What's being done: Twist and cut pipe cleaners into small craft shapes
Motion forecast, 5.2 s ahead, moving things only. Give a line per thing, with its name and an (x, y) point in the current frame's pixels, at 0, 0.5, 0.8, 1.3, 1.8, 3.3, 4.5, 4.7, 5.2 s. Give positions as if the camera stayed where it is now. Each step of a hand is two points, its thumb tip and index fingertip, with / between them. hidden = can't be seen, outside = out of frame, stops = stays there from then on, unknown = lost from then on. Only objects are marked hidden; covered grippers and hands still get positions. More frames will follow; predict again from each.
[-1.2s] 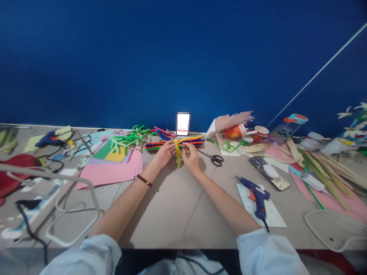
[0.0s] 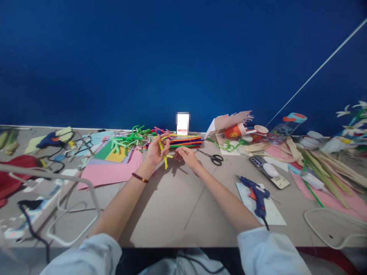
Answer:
yellow twisted pipe cleaner figure: (162, 147) (168, 149) (167, 148) (169, 146) (180, 144) (183, 151) (182, 152) (184, 152) (180, 149)
left hand: (161, 133)/(169, 135) (168, 134)/(175, 139) (165, 134)/(172, 137) (173, 144)/(173, 140) (184, 146)/(187, 150) (183, 153)/(183, 152) (183, 153)/(186, 151) (183, 152)/(186, 151) (184, 149)/(186, 152)
right hand: (178, 149)/(176, 152) (175, 156)/(174, 161) (171, 160)/(171, 161) (172, 160)/(173, 162) (195, 133)/(189, 133) (187, 149)/(188, 147) (184, 147)/(182, 145) stops

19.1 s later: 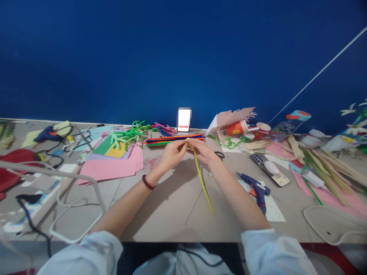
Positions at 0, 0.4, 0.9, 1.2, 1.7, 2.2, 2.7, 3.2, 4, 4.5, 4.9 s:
left hand: (186, 145)/(190, 143) (186, 145)/(190, 144) (183, 145)/(185, 149) (183, 144)/(185, 148) (188, 143)/(188, 149) (189, 143)/(188, 149) (187, 142)/(187, 147) (186, 144)/(184, 149) (188, 141)/(187, 146) stops

